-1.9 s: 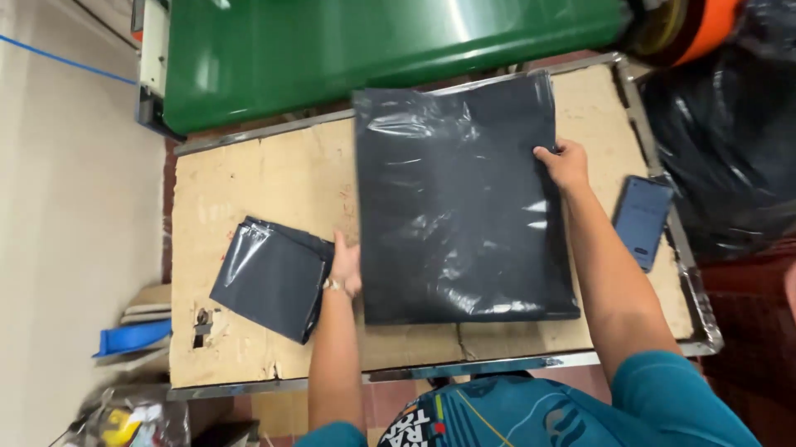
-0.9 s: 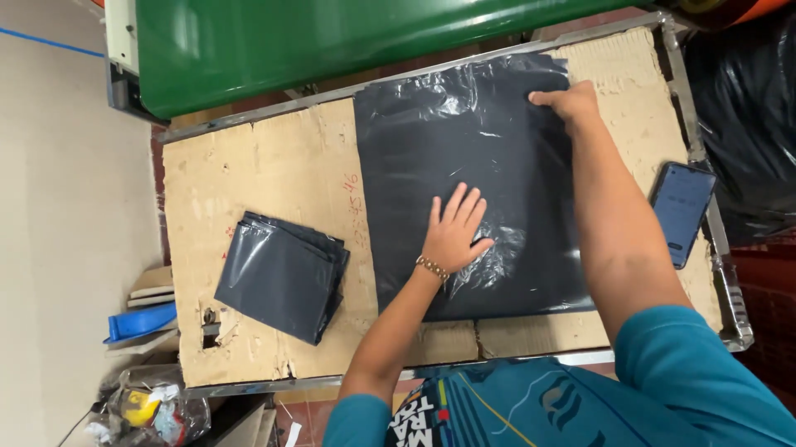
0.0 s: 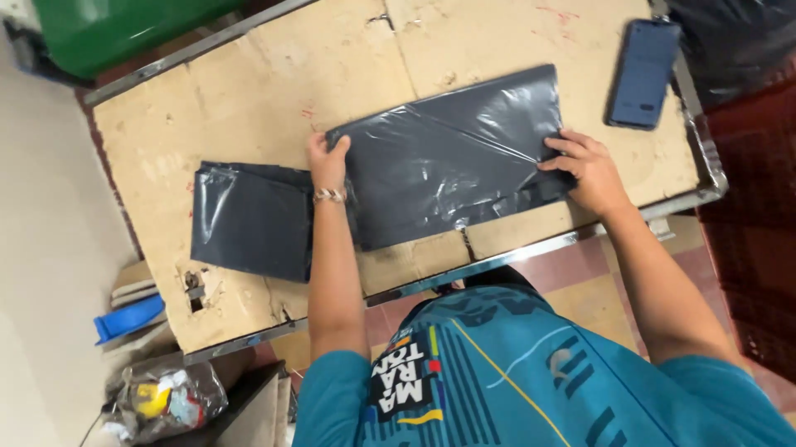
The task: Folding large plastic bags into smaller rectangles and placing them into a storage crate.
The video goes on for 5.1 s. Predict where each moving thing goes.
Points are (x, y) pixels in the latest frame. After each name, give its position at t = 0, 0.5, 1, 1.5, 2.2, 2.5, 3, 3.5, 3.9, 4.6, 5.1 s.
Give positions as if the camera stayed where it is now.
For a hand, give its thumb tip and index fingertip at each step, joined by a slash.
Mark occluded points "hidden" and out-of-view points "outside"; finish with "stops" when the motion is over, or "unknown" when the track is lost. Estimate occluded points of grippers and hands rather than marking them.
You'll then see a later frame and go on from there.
black plastic bag: (448, 155) (466, 152) (523, 153) (523, 148) (520, 149) (520, 149) (520, 147) (497, 142) (270, 254) (176, 247) (257, 265)
left hand: (348, 135)/(324, 130) (417, 242)/(409, 247) (438, 124)/(443, 137) (449, 143)/(430, 154) (446, 139)/(428, 153) (445, 139)/(428, 154) (444, 137)/(427, 154) (467, 139)/(460, 131) (278, 241)/(273, 223) (207, 208)/(181, 203) (260, 245)/(243, 221)
right hand: (557, 175)/(541, 167) (476, 242)/(460, 196) (540, 210)/(522, 217) (596, 189)/(592, 187) (664, 100)/(663, 73) (668, 81)/(671, 51) (668, 44)/(659, 16) (529, 146)/(531, 91) (384, 207)/(386, 202) (268, 301)/(230, 290) (291, 253)/(295, 178)

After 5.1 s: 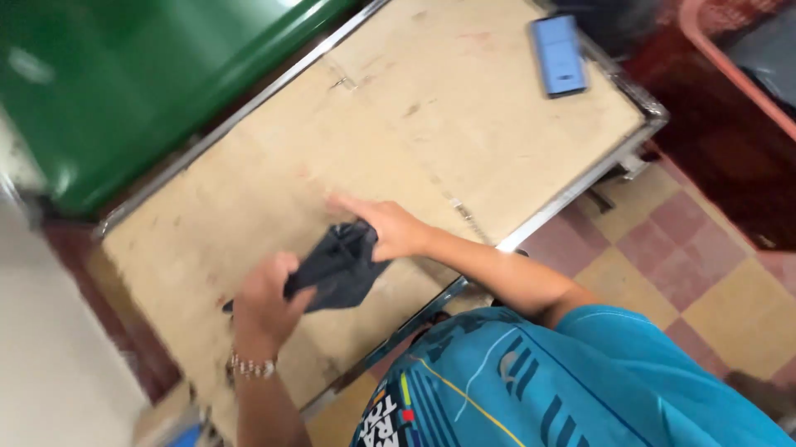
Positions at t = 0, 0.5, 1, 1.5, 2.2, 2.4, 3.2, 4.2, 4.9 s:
black plastic bag: (333, 267) outside outside outside outside outside hidden hidden hidden
black plastic bag: hidden hidden hidden hidden hidden hidden (117, 60) (338, 317) (263, 238)
black plastic bag: hidden hidden hidden hidden hidden hidden outside (416, 65) (416, 65)
left hand: (315, 276)/(293, 259) (765, 36)/(720, 26) (781, 15)/(773, 6) outside (675, 33)/(680, 16) (407, 100)/(405, 101) (168, 154)/(190, 150) outside/(247, 441) (270, 354)/(267, 361)
right hand: (349, 269)/(332, 200) outside outside outside outside outside outside/(358, 8) (438, 282)/(427, 278) (374, 234)/(386, 217)

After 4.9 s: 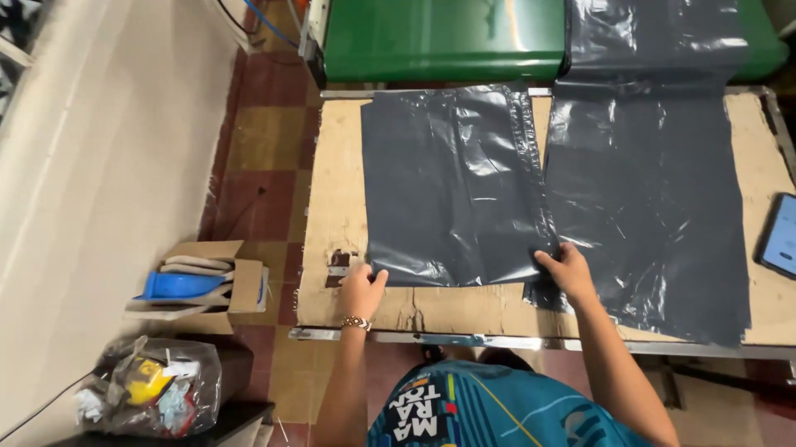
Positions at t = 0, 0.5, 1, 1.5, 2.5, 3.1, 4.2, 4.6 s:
black plastic bag: (454, 189) (457, 193) (454, 184) (462, 180) (468, 230) (462, 232) (440, 250) (406, 248)
black plastic bag: (647, 161) (647, 161) (647, 161) (647, 161) (647, 161) (647, 161) (647, 161) (625, 210)
left hand: (386, 273)/(375, 277) (386, 269)/(380, 273) (391, 256)/(375, 261) (495, 205)/(485, 176) (404, 193)/(383, 178) (412, 302)/(408, 267) (398, 232)/(385, 232) (557, 272)/(543, 247)
right hand: (535, 254)/(549, 249) (539, 248)/(547, 243) (535, 189)/(554, 173) (506, 114)/(522, 119) (548, 241)/(526, 232) (472, 251)/(482, 214) (583, 280)/(579, 275) (729, 282)/(780, 293)

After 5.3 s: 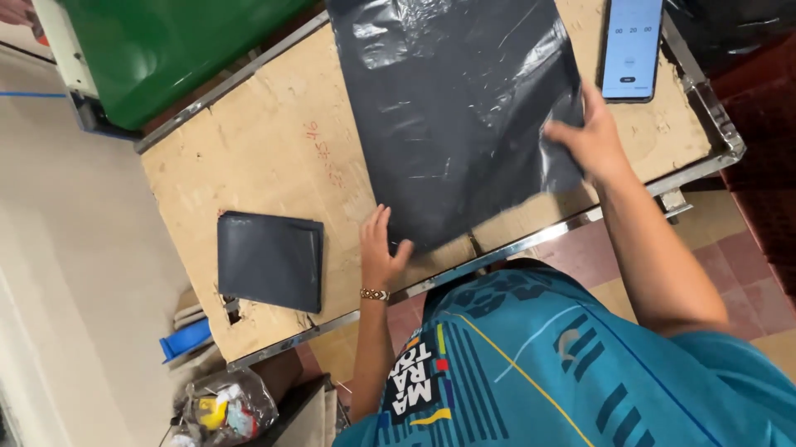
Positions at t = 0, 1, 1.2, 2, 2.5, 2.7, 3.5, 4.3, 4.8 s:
black plastic bag: (460, 112) (420, 202) (439, 96) (436, 77) (441, 91) (447, 132) (457, 153) (513, 151) (467, 191)
left hand: (405, 242)/(387, 208) (333, 287)/(338, 280) (276, 43)/(303, 41) (407, 82)/(382, 55) (387, 78)/(419, 77) (385, 155)/(393, 121) (419, 240)/(411, 240) (459, 127)/(442, 124) (365, 229)/(367, 232)
right hand: (538, 132)/(563, 75) (677, 191)/(664, 170) outside (463, 36)/(447, 14) outside (530, 95)/(526, 97) (452, 238)/(430, 198) (557, 199)/(540, 210) (490, 195)/(491, 183)

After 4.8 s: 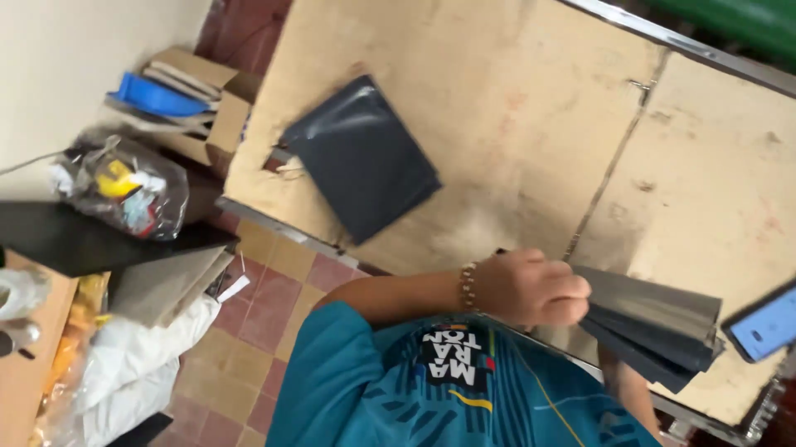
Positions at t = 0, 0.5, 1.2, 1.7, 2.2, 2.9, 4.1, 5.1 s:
black plastic bag: (634, 320) (360, 156) (362, 167) (452, 269) outside outside hidden hidden
left hand: (583, 296)/(577, 298) (320, 104)/(305, 98) (355, 108)/(335, 82) (466, 229)/(467, 213) (590, 384)/(612, 372) outside/(657, 440) (427, 187)/(435, 170) (443, 145)/(432, 139)
right hand: (591, 304)/(596, 294) (393, 200)/(399, 195) (327, 242)/(321, 214) (485, 273)/(497, 243) outside outside (548, 254)/(615, 247) (554, 255)/(618, 244)

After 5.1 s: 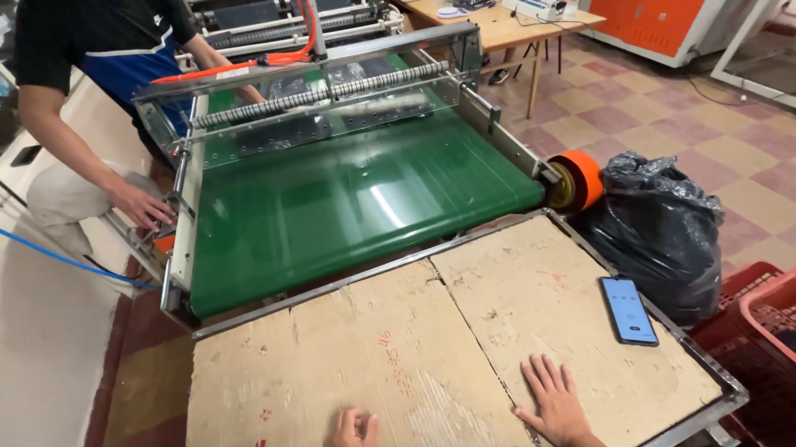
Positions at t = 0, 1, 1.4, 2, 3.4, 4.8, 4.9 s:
black plastic bag: (276, 118) (276, 118) (276, 118) (276, 118) (338, 347) outside outside
left hand: (375, 414)/(364, 419) (372, 414)/(364, 419) (369, 410)/(363, 412) (340, 301)/(340, 306) outside outside outside
right hand: (511, 408)/(523, 361) (511, 404)/(520, 356) (457, 356)/(450, 315) (478, 269)/(475, 270) (523, 413)/(503, 439) outside (533, 444)/(539, 441)

